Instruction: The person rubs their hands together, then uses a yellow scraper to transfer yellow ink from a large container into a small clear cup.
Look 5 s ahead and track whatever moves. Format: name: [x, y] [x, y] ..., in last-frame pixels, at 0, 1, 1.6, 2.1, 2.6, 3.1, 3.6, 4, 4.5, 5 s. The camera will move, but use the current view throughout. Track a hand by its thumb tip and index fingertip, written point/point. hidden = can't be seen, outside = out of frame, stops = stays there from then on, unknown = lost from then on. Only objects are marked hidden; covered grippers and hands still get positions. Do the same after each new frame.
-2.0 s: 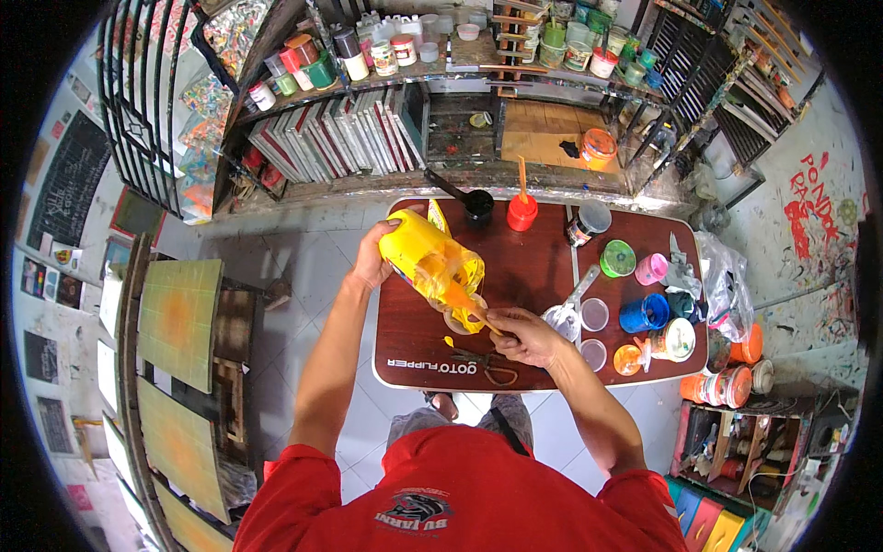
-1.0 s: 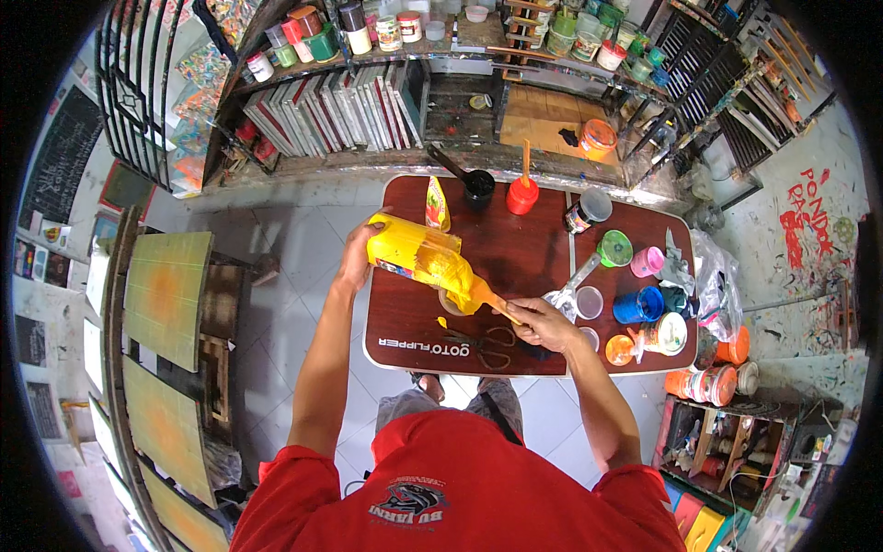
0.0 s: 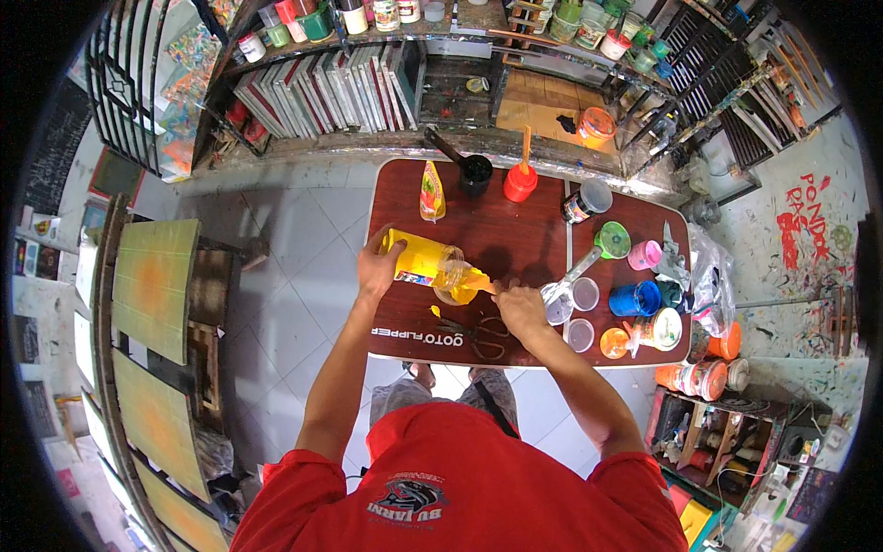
large jar of yellow ink: [421, 259] [430, 272] [432, 272] [432, 271] [429, 271] [422, 268] [412, 270] [406, 263] [410, 260] [402, 260]
yellow-orange spatula scraper: [477, 282] [480, 298] [487, 302] [494, 305] [497, 301] [493, 303] [483, 305] stops
left hand: [400, 241]/[390, 224] [411, 259]/[399, 242] [414, 260]/[401, 240] [414, 259]/[401, 239] [411, 258]/[398, 240] [396, 256]/[389, 242] [381, 260]/[378, 247] [367, 255]/[383, 253] [368, 243]/[385, 236] [361, 244]/[380, 237]
right hand: [497, 297]/[503, 290] [498, 320]/[502, 309] [509, 328]/[513, 316] [522, 336]/[527, 325] [522, 331]/[528, 319] [514, 328]/[517, 324] [506, 327]/[498, 338] [505, 329]/[490, 338] [500, 326]/[484, 337] [507, 330]/[502, 334]

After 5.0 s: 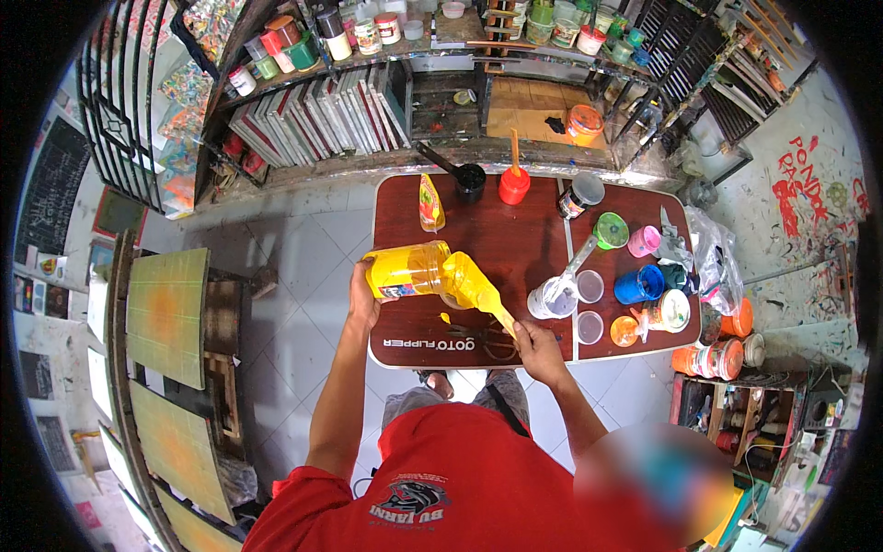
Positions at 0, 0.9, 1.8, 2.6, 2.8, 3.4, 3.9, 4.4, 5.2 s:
large jar of yellow ink: [407, 270] [401, 268] [391, 277] [388, 267] [392, 270] [406, 299] [405, 296] [405, 290] [356, 255]
yellow-orange spatula scraper: [491, 301] [477, 271] [422, 329] [453, 315] [466, 310] [464, 309] [470, 290] [466, 278] [501, 296]
left hand: [367, 258]/[385, 251] [367, 236]/[386, 225] [352, 237]/[389, 220] [352, 256]/[385, 238] [361, 264]/[390, 253] [386, 290]/[416, 286] [389, 287]/[420, 281] [385, 284]/[411, 278] [343, 255]/[368, 247]
right hand: [514, 327]/[511, 331] [511, 292]/[522, 291] [454, 345]/[465, 375] [484, 339]/[492, 366] [497, 331]/[504, 358] [494, 331]/[506, 357] [507, 319]/[519, 349] [504, 315]/[515, 344] [531, 335]/[536, 362]

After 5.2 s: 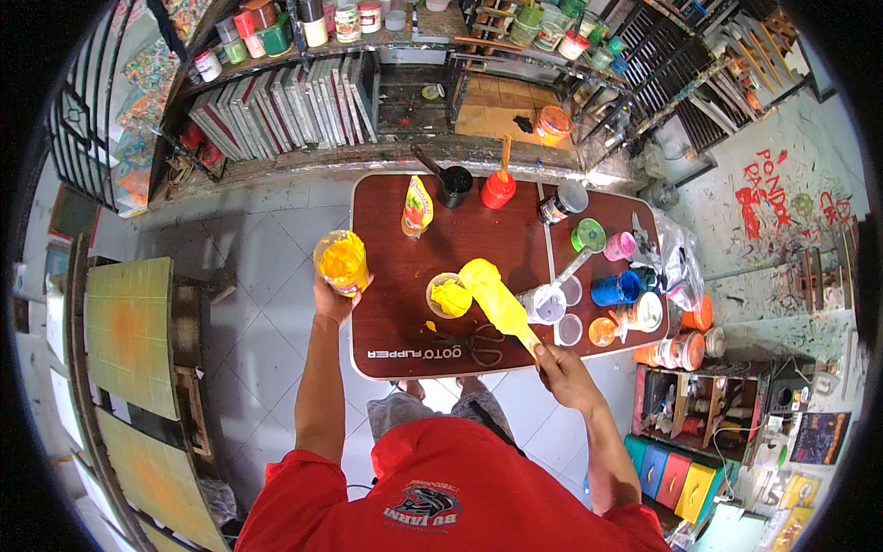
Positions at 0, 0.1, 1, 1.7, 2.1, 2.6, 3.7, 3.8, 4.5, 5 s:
large jar of yellow ink: [342, 264] [350, 255] [354, 214] [371, 238] stops
yellow-orange spatula scraper: [505, 309] [498, 309] [467, 304] [463, 305] [466, 301] [467, 298] [484, 299] [490, 299] [533, 337] [535, 369]
small clear plastic cup: [448, 295] [448, 295] [448, 295] [448, 295] [448, 295] [446, 297] [460, 300] [463, 303] [500, 344] [493, 356]
left hand: [323, 261]/[349, 252] [325, 254]/[354, 244] [371, 249]/[353, 222] [395, 258]/[350, 234] [441, 333]/[411, 299] [458, 315]/[423, 282] [470, 336]/[444, 281] [470, 339]/[444, 281] [451, 317]/[497, 302] [445, 338]/[488, 321]
right hand: [539, 348]/[540, 372] [531, 346]/[533, 366] [496, 323]/[504, 330] [501, 326]/[503, 324] [507, 323]/[507, 315] [507, 320]/[512, 314] [550, 322]/[547, 310] [555, 320]/[551, 307] [583, 345]/[583, 324] [577, 372]/[577, 349]

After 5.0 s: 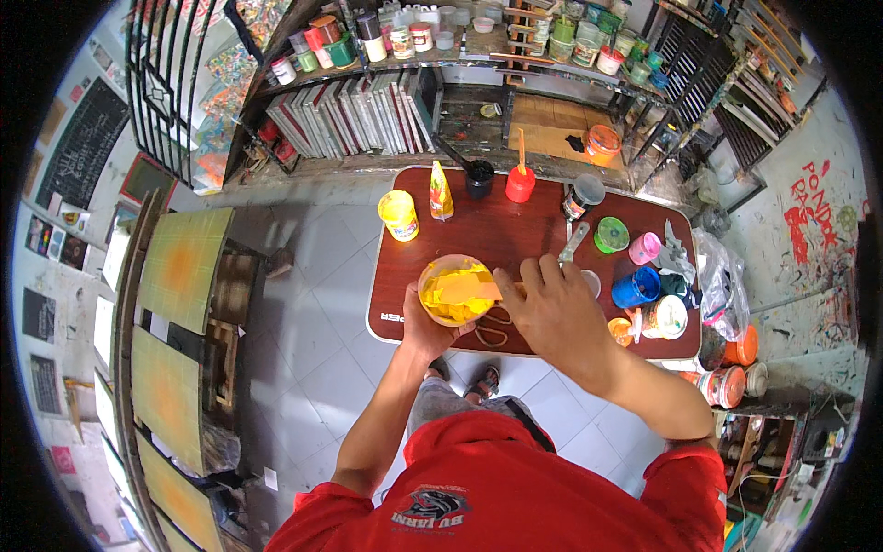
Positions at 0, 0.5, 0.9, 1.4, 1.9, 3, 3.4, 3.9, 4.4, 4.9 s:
yellow-orange spatula scraper: [476, 290] [460, 302] [459, 307] [445, 319] [437, 310] [409, 284] [424, 302] [438, 275] [405, 297] [444, 330]
small clear plastic cup: [455, 290] [431, 281] [417, 280] [397, 277] [386, 270] [373, 251] [361, 247] [374, 255] [374, 253] [364, 253]
left hand: [420, 274]/[462, 266] [398, 267]/[428, 249] [395, 265]/[417, 252] [377, 263]/[401, 251] [365, 260]/[392, 249] [349, 250]/[373, 226] [339, 244]/[361, 221] [363, 249]/[376, 230] [352, 249]/[374, 227] [342, 253]/[363, 230]
right hand: [524, 304]/[522, 278] [511, 341]/[503, 308] [529, 355]/[503, 318] [522, 361]/[496, 330] [509, 354]/[492, 315] [438, 336]/[459, 334] [462, 356]/[486, 357] [466, 347]/[472, 362] [443, 328]/[446, 367] [488, 355]/[497, 399]

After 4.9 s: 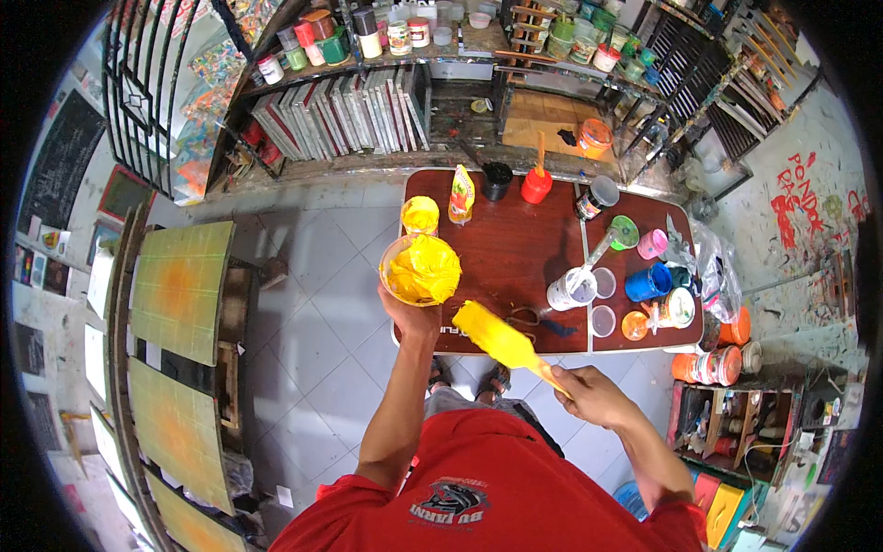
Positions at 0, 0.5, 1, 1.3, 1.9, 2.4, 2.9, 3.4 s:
yellow-orange spatula scraper: [505, 344] [461, 271] [458, 276] [447, 279] [481, 335] [437, 298] [475, 325] [458, 301]
small clear plastic cup: [419, 270] [422, 275] [422, 279] [414, 277] [393, 272] [416, 268] [403, 270] [406, 270]
left hand: [388, 270]/[407, 243] [393, 274]/[417, 246] [396, 278]/[421, 251] [384, 281]/[408, 250] [360, 280]/[382, 250] [381, 281]/[403, 248] [374, 271]/[391, 243] [371, 283]/[390, 251]
right hand: [555, 365]/[561, 403] [496, 331]/[507, 327] [484, 340]/[494, 341] [479, 344]/[493, 340] [523, 384]/[537, 377] [478, 356]/[494, 352] [532, 379]/[528, 388] [495, 353]/[495, 380]

